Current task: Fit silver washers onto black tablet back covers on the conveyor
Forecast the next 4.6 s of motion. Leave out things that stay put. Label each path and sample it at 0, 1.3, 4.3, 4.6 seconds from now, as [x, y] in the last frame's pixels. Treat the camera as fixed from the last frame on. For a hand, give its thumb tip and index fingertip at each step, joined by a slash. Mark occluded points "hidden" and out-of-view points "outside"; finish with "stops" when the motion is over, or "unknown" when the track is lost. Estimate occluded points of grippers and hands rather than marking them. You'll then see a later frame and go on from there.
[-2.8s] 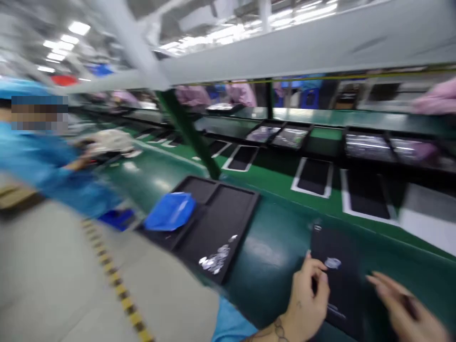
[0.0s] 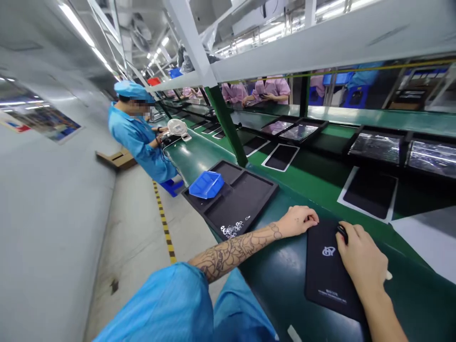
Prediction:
black pen-like tool with cream tip: [363, 252] [361, 251] [336, 216] [322, 213]
right hand: [344, 231]/[343, 224] [338, 233]/[345, 240] [349, 188]/[350, 213] [320, 189]/[329, 214]

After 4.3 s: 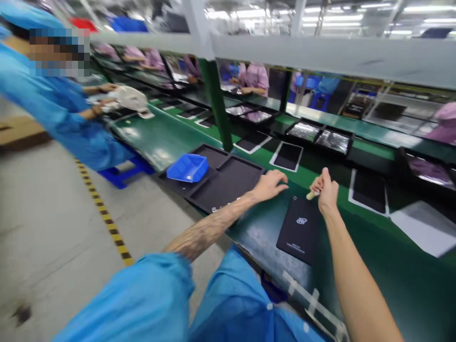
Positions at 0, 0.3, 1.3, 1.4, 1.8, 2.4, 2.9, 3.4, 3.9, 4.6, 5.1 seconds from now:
black tablet back cover: [301, 228] [301, 228] [301, 228] [301, 228] [301, 228] [301, 228] [317, 230] outside outside outside outside
black tablet back cover: [369, 191] [369, 191] [369, 191] [369, 191] [369, 191] [369, 191] [369, 191] [369, 191] [369, 191] [371, 180] [415, 209]
black pen-like tool with cream tip: [318, 189] [307, 188] [304, 190] [303, 192] [302, 193] [303, 191] [347, 263] outside hidden hidden [388, 214]
small silver washer: [295, 198] [295, 198] hidden hidden hidden hidden [311, 201] hidden hidden hidden hidden
small silver washer: hidden hidden hidden hidden [237, 198] [267, 205] [319, 244] [338, 224] [342, 223] [346, 223] [335, 209]
left hand: [286, 187]/[287, 186] [231, 199]/[232, 197] [238, 199]/[240, 201] [238, 198]/[239, 201] [238, 195]/[238, 199] [262, 204]/[265, 208] [319, 244]/[317, 246] [344, 222]/[335, 219] [346, 222]/[342, 224] [346, 222]/[344, 223] [337, 206]/[333, 206]
right hand: [329, 167]/[326, 187] [307, 169]/[311, 189] [296, 181]/[301, 198] [294, 183]/[301, 198] [293, 185]/[301, 198] [293, 181]/[298, 196] [338, 253]/[336, 244] outside [430, 222]/[432, 221] [370, 195]/[373, 193] [380, 212]/[382, 217]

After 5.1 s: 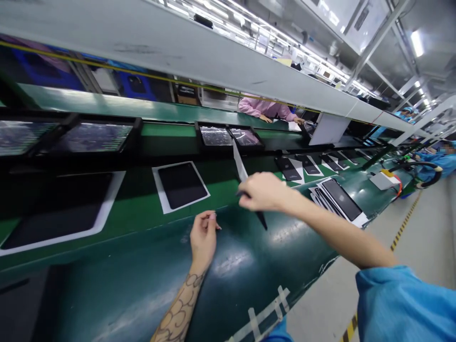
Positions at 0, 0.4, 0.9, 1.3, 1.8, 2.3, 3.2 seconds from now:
black tablet back cover: [251, 195] [223, 267] [223, 262] stops
black pen-like tool with cream tip: [246, 195] [211, 236] [242, 210] [241, 211] [242, 211] [242, 212] [197, 221]
small silver washer: [214, 217] [168, 240] [199, 230] [198, 233] [199, 236] [197, 237] hidden
left hand: [213, 215]/[212, 214] [170, 240]/[167, 239] [201, 230]/[199, 232] [201, 233]/[198, 234] [199, 237]/[197, 237] [193, 240]/[197, 226] outside
right hand: [241, 199]/[245, 198] [201, 239]/[197, 239] [228, 211]/[226, 207] [228, 211]/[226, 208] [228, 211]/[226, 208] [228, 210]/[226, 208] [175, 213]/[202, 224]

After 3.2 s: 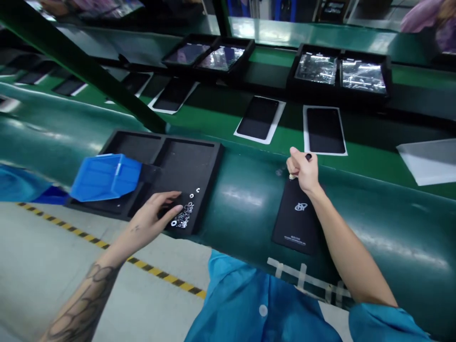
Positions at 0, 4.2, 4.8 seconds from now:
black tablet back cover: [298, 215] [292, 214] outside
black pen-like tool with cream tip: [301, 166] hidden outside
small silver washer: [287, 177] [287, 177] outside
small silver washer: hidden [286, 211] [309, 196]
left hand: [179, 207]/[178, 196] [286, 218]/[293, 216] [311, 194]/[307, 192]

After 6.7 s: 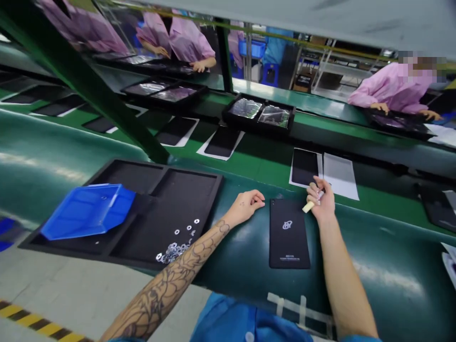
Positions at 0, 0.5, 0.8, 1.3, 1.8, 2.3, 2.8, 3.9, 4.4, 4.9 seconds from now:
black tablet back cover: [289, 233] [289, 233] [289, 233] [289, 233] [289, 233] [289, 233] [289, 233] [290, 234] [312, 214] [384, 189]
black pen-like tool with cream tip: [314, 199] [321, 199] [320, 198] [296, 190] [278, 190] [282, 195] [282, 197] [313, 221] [344, 234] [415, 193]
small silver washer: [264, 202] [273, 201] [272, 201] hidden hidden hidden hidden [275, 202] [297, 184] hidden
small silver washer: hidden hidden hidden hidden hidden hidden [195, 228] [282, 257] [292, 233] [284, 229]
left hand: [264, 204]/[264, 204] [273, 200]/[272, 201] [272, 201]/[269, 196] unknown
right hand: [317, 180]/[313, 184] [326, 181]/[322, 184] [324, 180]/[319, 184] [296, 174]/[301, 194] [272, 177]/[281, 198] [271, 186]/[278, 203] [271, 189]/[279, 205] [301, 215]/[303, 206] [326, 216]/[328, 208] [397, 185]/[405, 187]

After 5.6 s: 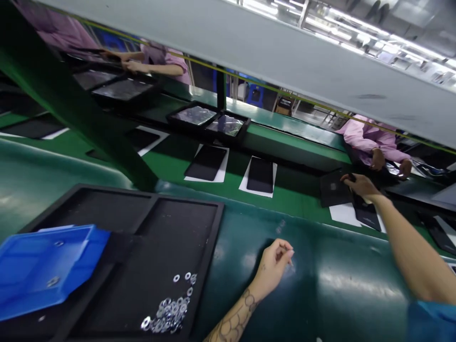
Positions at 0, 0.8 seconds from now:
black tablet back cover: [336, 187] [301, 264]
black pen-like tool with cream tip: [356, 182] [323, 230]
small silver washer: [292, 252] [279, 231]
left hand: [294, 252]/[291, 252] [280, 232]/[277, 231]
right hand: [345, 181]/[342, 181] [322, 212]/[318, 212]

